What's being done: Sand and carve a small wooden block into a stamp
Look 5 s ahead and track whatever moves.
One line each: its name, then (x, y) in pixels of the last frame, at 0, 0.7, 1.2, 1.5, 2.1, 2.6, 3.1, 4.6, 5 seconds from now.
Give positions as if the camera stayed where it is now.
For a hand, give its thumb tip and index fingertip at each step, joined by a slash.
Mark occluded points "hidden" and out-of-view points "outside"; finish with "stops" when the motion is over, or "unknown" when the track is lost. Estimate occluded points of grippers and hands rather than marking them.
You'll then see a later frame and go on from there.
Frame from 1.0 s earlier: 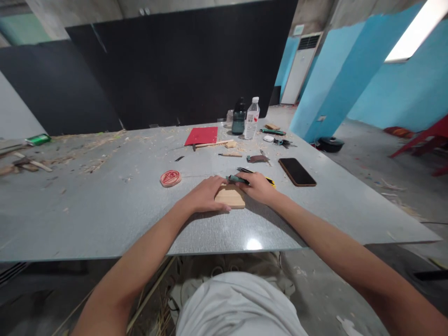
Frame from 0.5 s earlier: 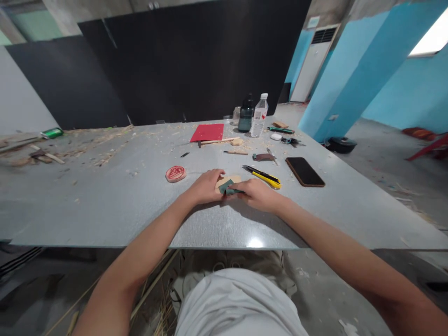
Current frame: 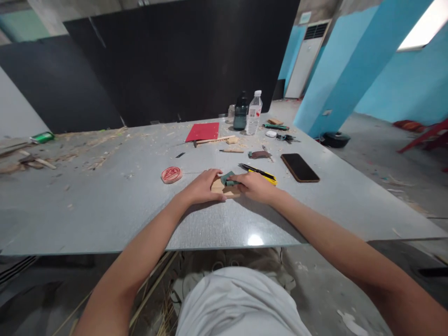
small wooden block: (224, 188) (225, 182) (229, 184) (229, 185) (225, 181) (220, 180) (223, 178) (228, 175) (227, 176)
green sandpaper piece: (228, 178) (236, 169) (236, 168) (237, 170) (231, 167) (226, 167) (232, 164) hidden hidden
left hand: (226, 200)/(224, 175) (227, 198)/(225, 173) (231, 197)/(230, 169) (228, 198)/(228, 169) (221, 184)/(220, 161) (222, 185)/(222, 176) (223, 183)/(223, 182) (222, 181)/(228, 170) (218, 177)/(214, 162)
right hand: (237, 188)/(226, 185) (241, 176)/(235, 170) (241, 175)/(232, 168) (241, 175)/(233, 169) (240, 178)/(229, 170) (237, 180)/(223, 174) (241, 177)/(229, 169) (236, 177)/(230, 170) (244, 174)/(235, 167)

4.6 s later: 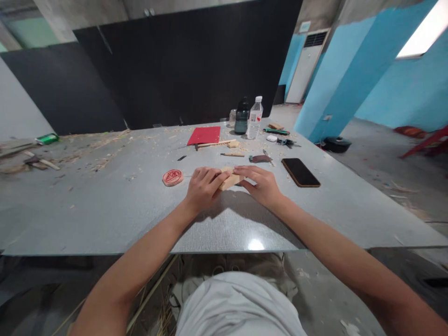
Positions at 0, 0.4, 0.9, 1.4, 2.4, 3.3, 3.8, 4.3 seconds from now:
small wooden block: (230, 178) (228, 180) (223, 188) (221, 179) (217, 175) (221, 176) (221, 175) (215, 172)
yellow and black utility knife: (269, 181) (269, 181) (269, 181) (257, 176) (244, 179) (237, 186) (238, 179) (238, 173)
left hand: (223, 184)/(230, 173) (219, 180)/(215, 165) (231, 191)/(232, 183) (222, 182)/(222, 178) (221, 181)/(217, 185) (223, 181)/(225, 173) (227, 183)/(224, 188) (218, 176)/(220, 172)
right hand: (237, 180)/(231, 173) (245, 177)/(237, 171) (235, 185)/(229, 177) (253, 180)/(256, 173) (241, 178)/(241, 177) (230, 188)/(238, 194) (227, 183)/(233, 185) (236, 171)/(243, 182)

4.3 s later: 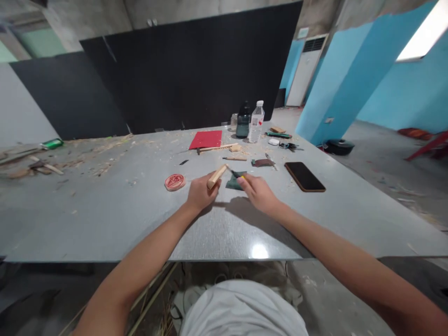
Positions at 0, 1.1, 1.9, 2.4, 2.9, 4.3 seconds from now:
yellow and black utility knife: (242, 178) (243, 172) (243, 178) (244, 178) (244, 178) (235, 189)
left hand: (220, 180)/(222, 176) (222, 179)/(223, 172) (224, 180)/(224, 176) (219, 177)/(220, 173) (220, 176)/(216, 170) (223, 190)/(228, 176)
right hand: (239, 176)/(245, 187) (238, 174)/(243, 185) (237, 177)/(246, 187) (237, 176)/(246, 186) (238, 177)/(247, 186) (231, 189)/(241, 200)

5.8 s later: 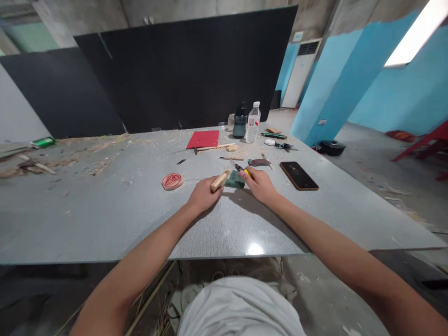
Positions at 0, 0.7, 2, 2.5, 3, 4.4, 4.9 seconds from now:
yellow and black utility knife: (245, 172) (236, 184) (236, 176) (235, 181) (234, 183) (244, 203) (260, 179)
left hand: (221, 187)/(225, 179) (220, 187)/(223, 185) (221, 183)/(221, 187) (218, 182)/(218, 185) (221, 184)/(218, 189) (222, 189)/(226, 180) (223, 186)/(226, 178)
right hand: (238, 171)/(245, 181) (229, 186)/(235, 191) (234, 174)/(240, 178) (228, 181)/(238, 190) (226, 185)/(233, 191) (235, 192)/(234, 203) (258, 156)/(258, 164)

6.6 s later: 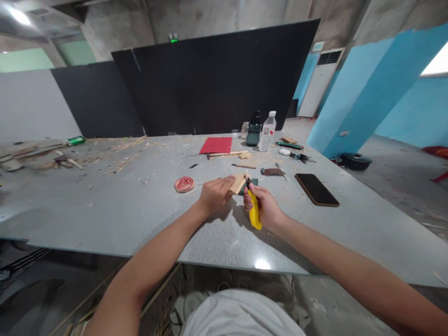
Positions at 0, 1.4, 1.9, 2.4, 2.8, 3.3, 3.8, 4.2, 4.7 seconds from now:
small wooden block: (237, 185) (235, 188) (236, 186) (230, 184) (236, 192) (238, 188) (234, 191) (251, 204) (236, 191)
yellow and black utility knife: (253, 204) (256, 215) (256, 206) (258, 215) (259, 216) (266, 197) (256, 216) (281, 191) (257, 216)
left hand: (234, 191)/(237, 181) (227, 192)/(235, 184) (227, 192)/(235, 182) (232, 189)/(232, 181) (237, 197)/(238, 190) (236, 196)/(239, 189) (237, 196)/(233, 199) (240, 205)/(249, 197) (231, 193)/(238, 184)
right hand: (247, 184)/(247, 192) (244, 200)/(246, 213) (248, 184)/(251, 193) (245, 199)/(248, 211) (246, 201)/(251, 214) (263, 170)/(265, 180) (243, 201)/(246, 214) (273, 167)/(276, 175) (245, 200)/(249, 213)

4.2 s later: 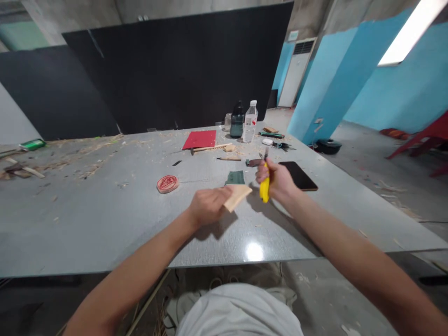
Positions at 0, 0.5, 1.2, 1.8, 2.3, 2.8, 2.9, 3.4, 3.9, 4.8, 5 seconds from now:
small wooden block: (237, 196) (222, 184) (228, 185) (220, 185) (229, 195) (217, 182) (220, 184) (235, 199) (215, 181) (222, 184) (222, 183)
yellow and black utility knife: (265, 180) (243, 209) (252, 185) (244, 210) (267, 179) (242, 209) (244, 211) (268, 175) (250, 196) stops
left hand: (226, 198)/(234, 190) (216, 187)/(223, 177) (219, 191)/(229, 181) (216, 189)/(221, 179) (219, 196)/(229, 185) (216, 188)/(217, 177) (216, 189)/(219, 179) (221, 199)/(234, 191) (218, 185)/(218, 177) (213, 186)/(225, 180) (215, 186)/(224, 180)
right hand: (257, 157)/(260, 164) (230, 194)/(235, 206) (252, 158)/(253, 169) (231, 196)/(239, 210) (258, 154)/(263, 166) (230, 192)/(234, 205) (230, 192)/(236, 206) (256, 157)/(262, 166) (240, 172)/(242, 184) (240, 174)/(238, 188) (234, 182)/(240, 191)

